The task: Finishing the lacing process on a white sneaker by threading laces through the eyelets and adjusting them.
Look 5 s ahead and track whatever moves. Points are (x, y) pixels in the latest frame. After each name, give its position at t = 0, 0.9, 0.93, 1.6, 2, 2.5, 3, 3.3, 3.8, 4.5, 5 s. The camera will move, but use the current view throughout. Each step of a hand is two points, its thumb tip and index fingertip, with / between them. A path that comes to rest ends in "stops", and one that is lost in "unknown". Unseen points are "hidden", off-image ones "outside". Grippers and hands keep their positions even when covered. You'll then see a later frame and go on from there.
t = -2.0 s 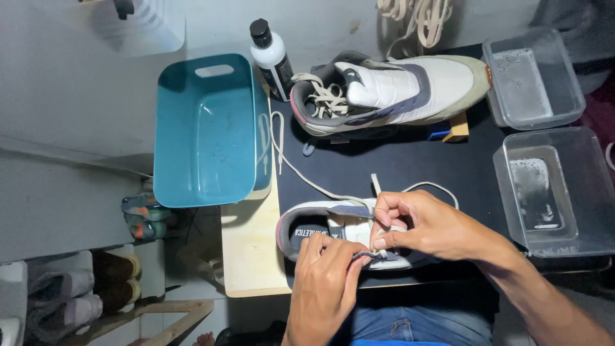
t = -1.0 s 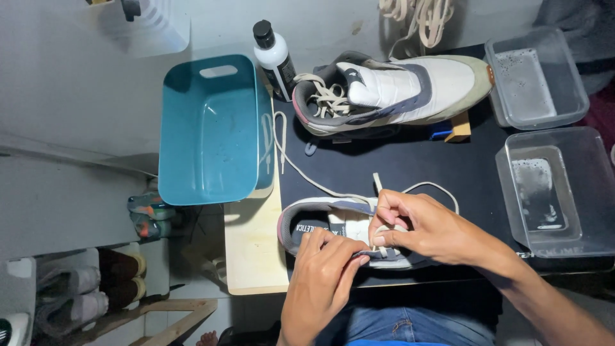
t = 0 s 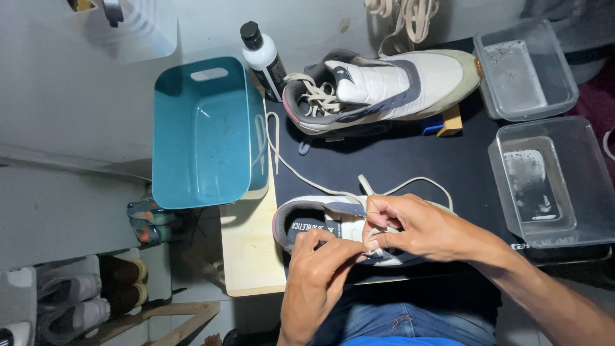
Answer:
white sneaker with grey and navy trim: (361, 231) (362, 233) (362, 234) (361, 216) (363, 214) (365, 211) (376, 208) stops
cream flat shoelace: (379, 229) (377, 228) (377, 227) (369, 211) (369, 210) (368, 211) (374, 210) (375, 209) stops
left hand: (357, 253)/(365, 249) (363, 254)/(364, 254) (363, 254)/(363, 254) (363, 245)/(364, 240) (348, 230)/(364, 232) (359, 245)/(374, 240) (355, 227)/(359, 226) (367, 227)/(373, 232) (371, 233)/(376, 236) (361, 248)/(368, 247) (357, 248)/(370, 242)
right hand: (367, 244)/(394, 226) (370, 251)/(398, 225) (369, 251)/(394, 229) (376, 251)/(380, 237) (385, 236)/(380, 224) (388, 228)/(381, 225) (388, 242)/(397, 240) (383, 239)/(390, 233) stops

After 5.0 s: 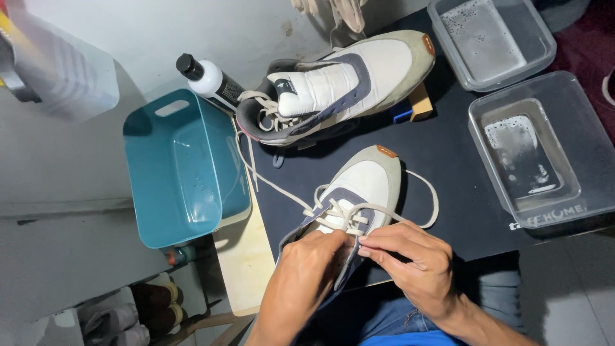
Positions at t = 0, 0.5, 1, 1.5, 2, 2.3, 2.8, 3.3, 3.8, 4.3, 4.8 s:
left hand: (333, 261)/(345, 253) (340, 253)/(353, 244) (340, 247)/(340, 249) (333, 256)/(343, 240) (341, 242)/(340, 231) (333, 243)/(328, 242) (322, 242)/(318, 247) (324, 241)/(323, 246) (309, 244)/(318, 248) (318, 239)/(318, 249) (317, 242)/(319, 249)
right hand: (358, 252)/(361, 243) (356, 252)/(360, 244) (356, 249)/(361, 243) (354, 249)/(359, 242) (352, 250)/(357, 243) (353, 247)/(356, 238) (353, 244)/(357, 238) (354, 244)/(355, 238) (358, 235)/(351, 230) (361, 232)/(347, 232) (366, 227)/(360, 220)

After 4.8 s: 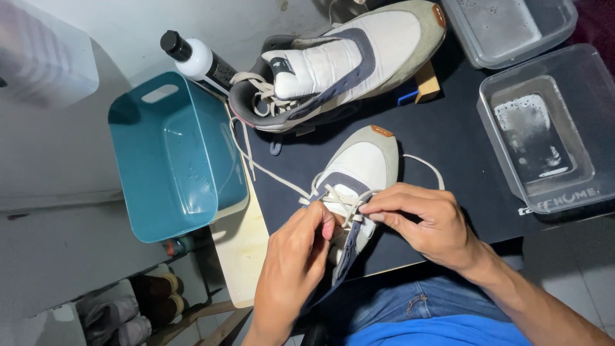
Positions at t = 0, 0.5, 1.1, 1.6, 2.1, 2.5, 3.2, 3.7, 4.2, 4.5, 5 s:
white sneaker with grey and navy trim: (347, 201) (347, 200) (347, 199) (343, 201) (343, 218) (349, 246) (352, 245) (342, 244) (341, 245) (333, 252) (315, 252)
cream flat shoelace: (346, 205) (348, 204) (350, 203) (369, 227) (378, 236) (358, 254) (358, 254) (349, 254) (347, 255) (341, 255) (343, 249)
left hand: (319, 233)/(322, 241) (329, 234)/(326, 234) (346, 230)/(343, 224) (356, 253)/(333, 243) (352, 265)/(350, 265) (331, 303)/(337, 298) (319, 304)/(324, 302) (330, 310)/(315, 294) (307, 330)/(323, 294) outside/(322, 296) (302, 310)/(314, 287)
right hand: (371, 216)/(364, 210) (362, 239)/(367, 221) (368, 231)/(368, 225) (534, 229)/(538, 214) outside (437, 225)/(433, 242) (450, 207)/(451, 218) (452, 214)/(425, 215) (473, 200)/(419, 209) (446, 233)/(405, 216) (427, 215)/(414, 188)

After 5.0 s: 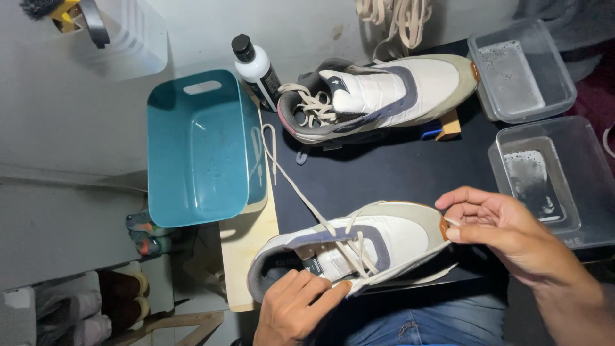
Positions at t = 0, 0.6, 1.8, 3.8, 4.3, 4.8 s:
white sneaker with grey and navy trim: (354, 250) (352, 239) (356, 234) (382, 243) stops
cream flat shoelace: (361, 258) (375, 240) (360, 232) (377, 228) (374, 221) (355, 329)
left hand: (339, 302)/(343, 285) (356, 272)/(351, 268) (358, 262)/(358, 255) outside outside outside
right hand: (448, 234)/(435, 210) (465, 206)/(469, 159) outside unknown

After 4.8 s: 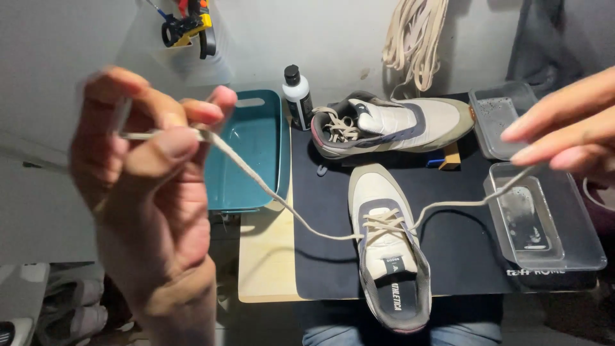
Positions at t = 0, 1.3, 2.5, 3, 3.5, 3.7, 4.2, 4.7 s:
cream flat shoelace: (384, 226) (373, 228) (365, 236) (361, 255) (377, 235) (379, 235) (380, 239) (378, 235)
left hand: (187, 133)/(141, 89) (353, 253)/(357, 245) (318, 240)/(326, 242) (196, 273)/(204, 269) (310, 255)/(311, 244) (351, 244)/(356, 240) (324, 249)/(325, 255) (340, 250)/(344, 237)

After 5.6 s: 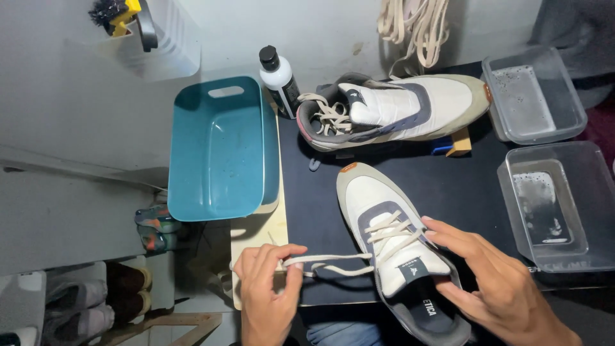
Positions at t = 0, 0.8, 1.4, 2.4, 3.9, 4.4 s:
cream flat shoelace: (382, 244) (377, 250) (387, 240) (391, 231) (397, 230) (398, 230)
left hand: (295, 263)/(304, 254) (67, 283)/(113, 295) (328, 238)/(335, 244) (354, 208)/(366, 171) (417, 241)/(410, 244) (420, 234)/(410, 244)
right hand: (436, 278)/(431, 235) (437, 267)/(426, 240) (446, 253)/(427, 225) (408, 221)/(418, 207) (440, 235)/(428, 243) (444, 237)/(430, 239)

